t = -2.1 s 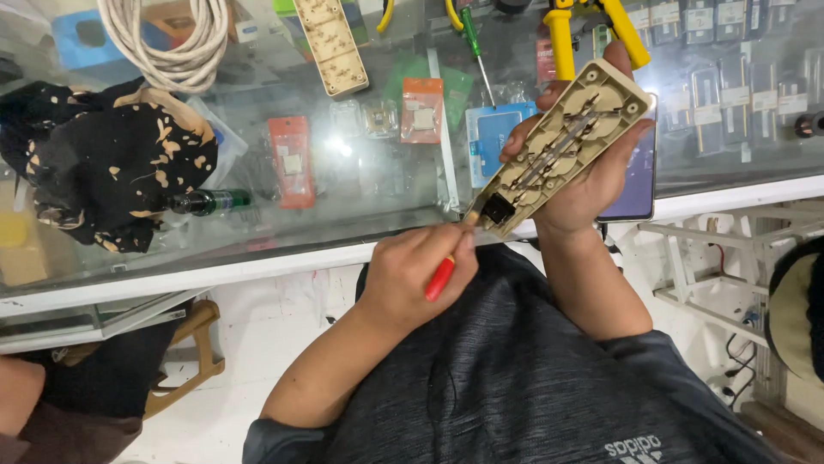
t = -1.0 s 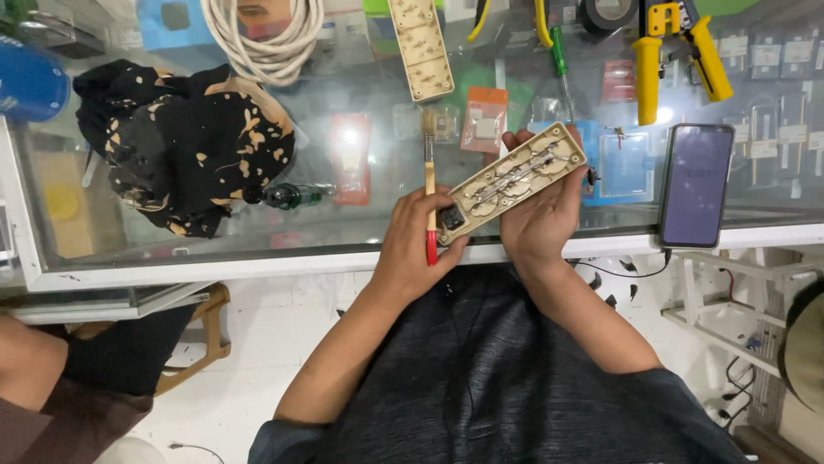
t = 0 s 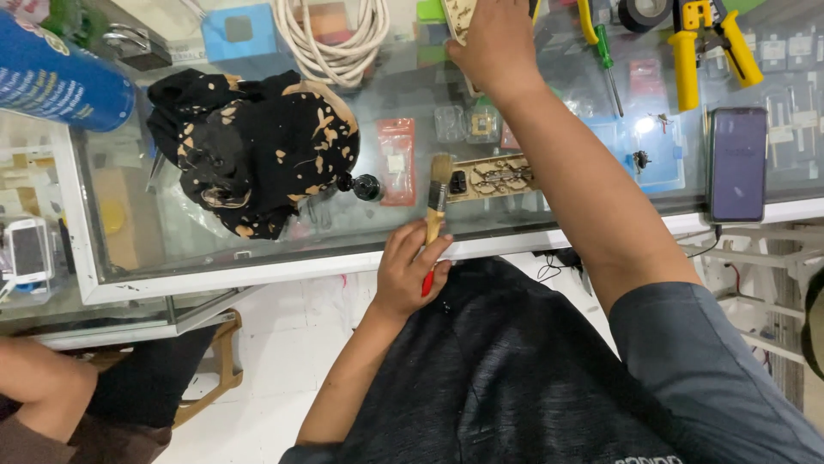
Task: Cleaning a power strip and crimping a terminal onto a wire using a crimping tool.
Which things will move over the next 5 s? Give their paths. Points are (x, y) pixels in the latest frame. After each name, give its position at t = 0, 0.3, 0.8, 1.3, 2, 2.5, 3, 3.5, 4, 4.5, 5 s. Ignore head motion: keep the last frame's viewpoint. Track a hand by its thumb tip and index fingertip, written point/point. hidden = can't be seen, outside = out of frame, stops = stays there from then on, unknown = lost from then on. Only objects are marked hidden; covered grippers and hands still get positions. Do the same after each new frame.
beige power strip back cover: (461, 23) (546, 62) (582, 138) (563, 148) (537, 165) (538, 170) (573, 151) (584, 149) (568, 152) (629, 116) (668, 120)
wooden paintbrush with red handle tip: (434, 222) (430, 237) (533, 242) (534, 241) (520, 165) (526, 171) (543, 215) (547, 246) (594, 186) (644, 202) (717, 155)
left hand: (448, 259)/(448, 239) (429, 274)/(429, 230) (508, 254)/(523, 228) (520, 252)/(531, 242) (499, 176)/(529, 167) (501, 181)/(531, 178) (528, 210)/(543, 222) (528, 228)/(550, 230) (557, 178)/(579, 177) (591, 193)/(608, 203) (676, 175)/(685, 172)
right hand: (446, 44)/outside (522, 73)/(533, 25) (623, 149)/(585, 115) (613, 161)/(569, 119) (574, 159)/(537, 131) (576, 164)/(518, 159) (619, 159)/(582, 120) (629, 163)/(591, 121) (628, 148)/(572, 122) (687, 88)/(599, 105) (737, 107)/(669, 89)

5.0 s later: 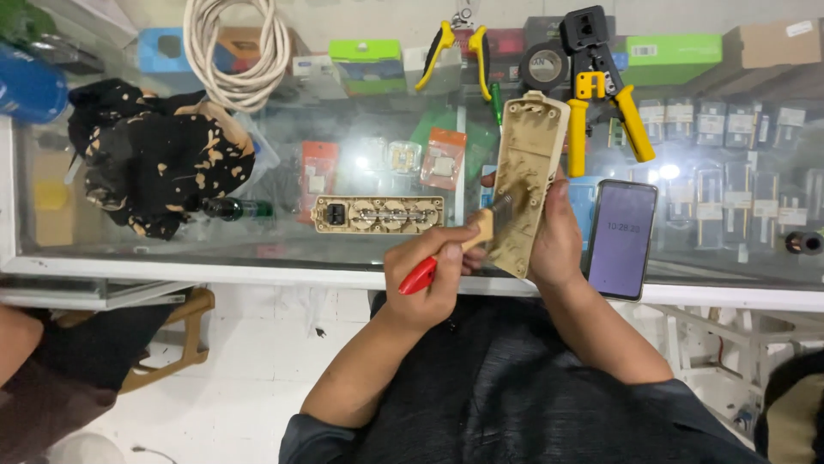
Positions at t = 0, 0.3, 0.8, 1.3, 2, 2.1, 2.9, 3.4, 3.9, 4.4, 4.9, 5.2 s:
beige power strip half with metal contacts and switch: (379, 214) (379, 214) (379, 214) (392, 217) (405, 186) (409, 189) (389, 185) (385, 179) (370, 161) stops
beige power strip back cover: (525, 184) (574, 191) (550, 192) (503, 200) (452, 211) (443, 199) (424, 189) (421, 162) (405, 140) stops
wooden paintbrush with red handle tip: (469, 236) (405, 182) (367, 140) (348, 113) stops
left hand: (462, 246)/(483, 243) (400, 205)/(418, 200) (375, 191)/(375, 149) (357, 242)/(348, 179) (373, 260)/(353, 188) (377, 265)/(366, 201) (370, 192)/(362, 152) (378, 209)/(361, 169) (372, 211)/(427, 182) (416, 213)/(422, 141) (386, 223)/(378, 182) (244, 253)/(202, 242)
right hand: (569, 185)/(528, 155) (620, 188)/(557, 166) (591, 191)/(524, 177) (544, 199)/(485, 184) (482, 206)/(491, 183) (464, 195)/(475, 178) (418, 261)/(453, 202) (414, 230)/(447, 177) (418, 236)/(411, 162) (447, 243)/(426, 149) (409, 204)/(357, 167) (284, 240)/(278, 189)

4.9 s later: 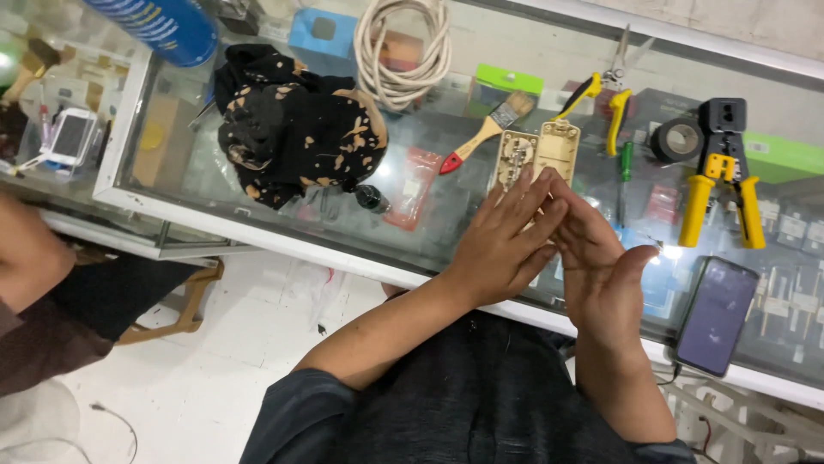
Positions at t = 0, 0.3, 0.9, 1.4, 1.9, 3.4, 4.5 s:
small green bottle with black cap: (372, 198) (372, 198) (372, 202) (672, 180) (679, 180) stops
coiled white cable: (403, 50) (403, 50) (403, 50) (403, 50) (403, 50) (413, 243) (403, 219)
left hand: (545, 249)/(567, 211) (389, 243)/(355, 223) (374, 201)/(368, 188) (374, 232)/(349, 201) (381, 213)/(366, 179) (440, 296)/(445, 256) (400, 253)/(417, 241)
right hand: (653, 245)/(556, 193) (420, 239)/(430, 189) (370, 216)/(365, 184) (624, 185)/(663, 173) (668, 191)/(726, 182) (488, 256)/(486, 230) (423, 271)/(447, 227)

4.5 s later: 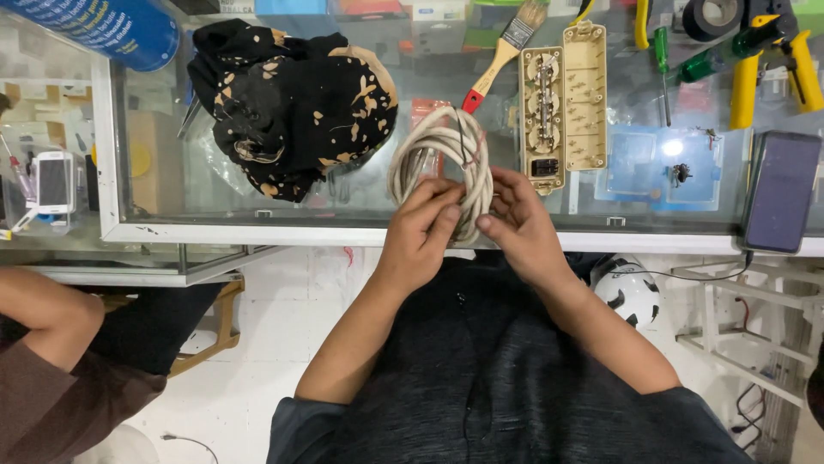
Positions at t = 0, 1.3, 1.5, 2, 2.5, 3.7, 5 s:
coiled white cable: (440, 171) (444, 172) (447, 171) (451, 168) (464, 179) (430, 158) (421, 171)
black crimping tool with yellow handles: (772, 32) (772, 32) (772, 32) (772, 32) (772, 32) (772, 32) outside
left hand: (458, 205)/(471, 187) (460, 181)/(459, 194) (446, 184)/(458, 179) (406, 226)/(397, 206) (460, 252)/(446, 249) (454, 234)/(461, 222) (329, 301)/(301, 259)
right hand: (479, 220)/(488, 168) (481, 208)/(495, 161) (487, 198)/(498, 155) (501, 183)/(498, 151) (517, 168)/(514, 160) (463, 243)/(476, 213) outside

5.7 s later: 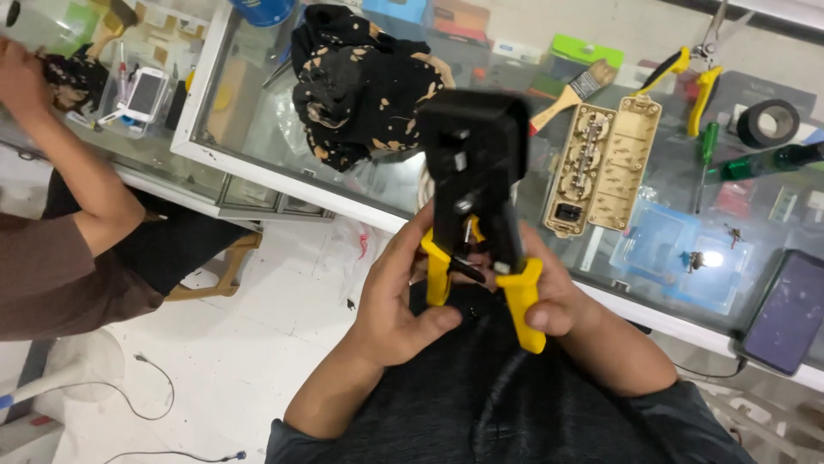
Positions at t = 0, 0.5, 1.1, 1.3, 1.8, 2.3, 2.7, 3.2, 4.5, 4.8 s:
coiled white cable: (426, 191) (426, 191) (468, 174) (473, 168) stops
black crimping tool with yellow handles: (476, 219) (334, 272) (335, 211) (355, 218) (351, 204) (363, 189) (360, 178) (363, 182) (389, 155) (387, 159)
left hand: (444, 302)/(426, 198) (406, 340)/(420, 218) (367, 305)/(378, 202) (377, 302)/(385, 216) (373, 280)/(364, 204) (385, 265)/(385, 204) (384, 263)/(389, 197) (405, 256)/(414, 188) (406, 251)/(428, 185) (413, 265)/(421, 188)
right hand: (524, 321)/(482, 231) (427, 269)/(387, 206) (430, 249)/(417, 253) (423, 235)/(409, 224) (421, 221)/(412, 209) (432, 214)/(420, 217) (427, 225)/(441, 218) (418, 231)/(433, 221) (448, 217)/(452, 247) (442, 224)/(445, 228)

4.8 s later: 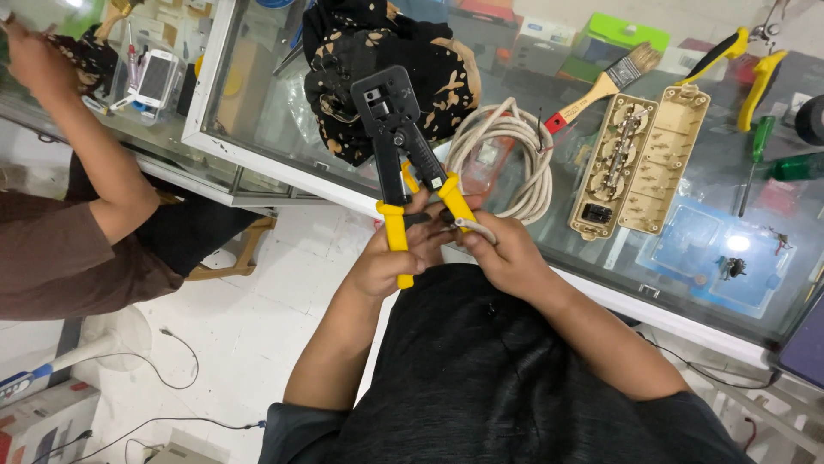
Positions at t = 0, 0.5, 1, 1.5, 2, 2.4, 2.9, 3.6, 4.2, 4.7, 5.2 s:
coiled white cable: (500, 161) (503, 151) (521, 146) (497, 129) (493, 132) (495, 135) (493, 131) (491, 128) (497, 127) (496, 128) (493, 111)
black crimping tool with yellow handles: (406, 165) (412, 162) (451, 167) (487, 197) (504, 206) (500, 192) (534, 194) (525, 210) (512, 216) (508, 215) (490, 159)
left hand: (431, 271)/(441, 190) (422, 260)/(426, 189) (422, 234)/(407, 152) (414, 228)/(422, 154) (430, 225)/(445, 160) (427, 219)/(456, 156) (463, 229)/(465, 152) (451, 202)/(468, 158) (455, 172)/(480, 152) (455, 181)/(481, 148) (444, 221)/(440, 164)
right hand: (461, 230)/(465, 232) (469, 208)/(464, 206) (472, 206)/(464, 202) (493, 201)/(471, 200) (495, 206)/(476, 224) (497, 205)/(487, 234) (494, 213)/(481, 211) (477, 235)/(471, 207) (487, 240)/(484, 201) (496, 234)/(481, 224) (486, 197)/(482, 208)

